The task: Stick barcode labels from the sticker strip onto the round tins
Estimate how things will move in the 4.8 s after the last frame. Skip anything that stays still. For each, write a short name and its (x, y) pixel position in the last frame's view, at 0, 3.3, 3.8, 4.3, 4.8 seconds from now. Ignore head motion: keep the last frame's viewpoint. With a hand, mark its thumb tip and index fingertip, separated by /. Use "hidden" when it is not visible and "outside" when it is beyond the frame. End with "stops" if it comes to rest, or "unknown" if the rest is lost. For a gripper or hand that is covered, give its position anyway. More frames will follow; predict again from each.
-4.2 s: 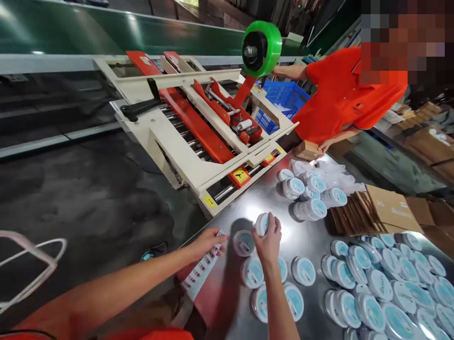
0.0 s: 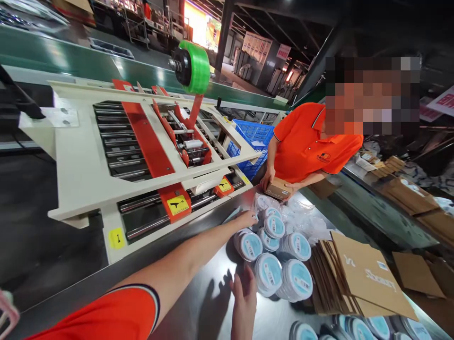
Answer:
barcode sticker strip: (238, 215) (199, 278) (197, 262) (182, 274) (175, 294)
round white and teal tin: hidden (250, 236) (256, 236) (261, 236) (250, 263)
left hand: (259, 213)/(257, 215) (242, 249)/(239, 251) (241, 214)/(238, 218) (244, 217)/(240, 220) (252, 241)/(250, 241)
right hand: (240, 275)/(244, 265) (236, 271)/(260, 270) (242, 217)/(245, 218) (253, 234)/(269, 227) (247, 280)/(257, 269)

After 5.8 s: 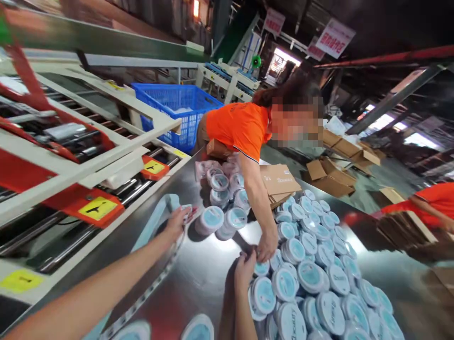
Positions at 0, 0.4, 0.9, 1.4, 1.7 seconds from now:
barcode sticker strip: (163, 264) (141, 260) outside outside outside
left hand: (190, 205)/(193, 205) (152, 248)/(152, 246) outside outside unknown
right hand: (243, 250)/(248, 245) (258, 258)/(259, 251) unknown

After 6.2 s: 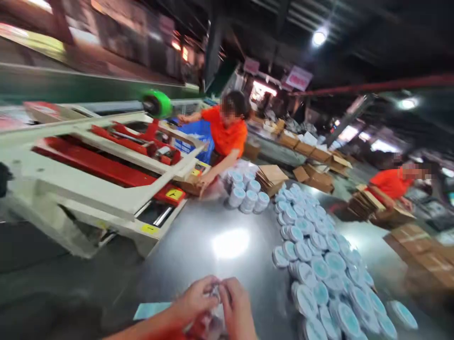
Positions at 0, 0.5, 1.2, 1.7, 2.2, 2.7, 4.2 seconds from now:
barcode sticker strip: (206, 307) (273, 317) (259, 303) (225, 319) (217, 327) (213, 326) (232, 333)
round white and teal tin: hidden outside (255, 259) (233, 271) (235, 271) (236, 264) (243, 241)
round white and teal tin: hidden hidden (293, 291) (265, 266) (258, 264) stops
left hand: (225, 306)/(220, 298) (290, 309)/(280, 309) (262, 273)/(262, 274) (224, 295)/(227, 297) outside (231, 291)/(236, 291) (246, 300)/(246, 302)
right hand: (219, 281)/(217, 284) outside/(330, 339) (280, 296)/(276, 296) (267, 262)/(259, 276) (256, 268)/(256, 258) (253, 279)/(258, 260) (268, 286)/(276, 274)

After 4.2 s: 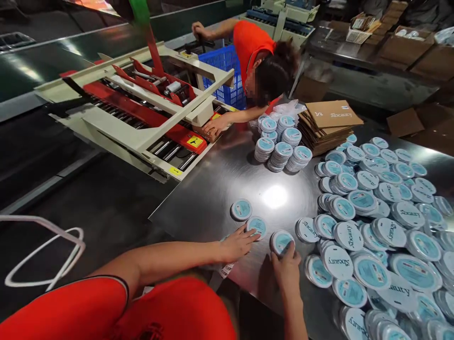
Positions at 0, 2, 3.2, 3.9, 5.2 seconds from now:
barcode sticker strip: (227, 269) hidden (230, 254) (228, 269) hidden
round white and teal tin: (282, 243) hidden (255, 198) stops
round white and teal tin: hidden (310, 228) (271, 212) stops
round white and teal tin: hidden hidden hidden (273, 262) (278, 238)
right hand: (275, 248)/(291, 240) (309, 225)/(310, 225) (276, 219)/(274, 202) (283, 281)/(273, 265) (306, 266)/(320, 258)

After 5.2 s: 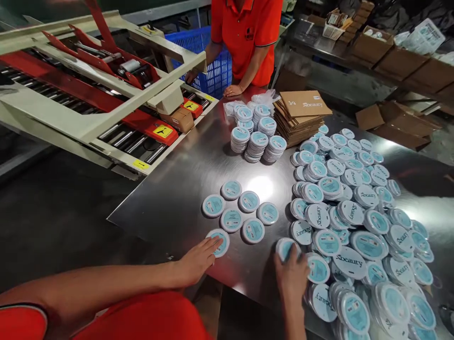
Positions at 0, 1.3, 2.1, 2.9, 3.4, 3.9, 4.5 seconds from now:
round white and teal tin: (287, 250) (245, 258) (226, 247) stops
round white and teal tin: (317, 268) (317, 268) (251, 261) (249, 261) (249, 258) (248, 253) hidden
round white and teal tin: (302, 232) (302, 232) (300, 231) (281, 244) (270, 248) stops
round white and teal tin: hidden hidden hidden (322, 248) (322, 248) (322, 244) (289, 229)
left hand: (206, 265)/(215, 261) (228, 278)/(234, 276) (225, 279)/(229, 276) (231, 291)/(240, 282) (245, 289)/(254, 276) (246, 285)/(256, 274) (247, 283)/(256, 271)
right hand: (279, 252)/(293, 243) (274, 256)/(292, 257) (295, 237)/(305, 229) (284, 247)/(291, 239) (277, 250)/(281, 248) (305, 246)/(320, 248) (299, 241)/(294, 231)

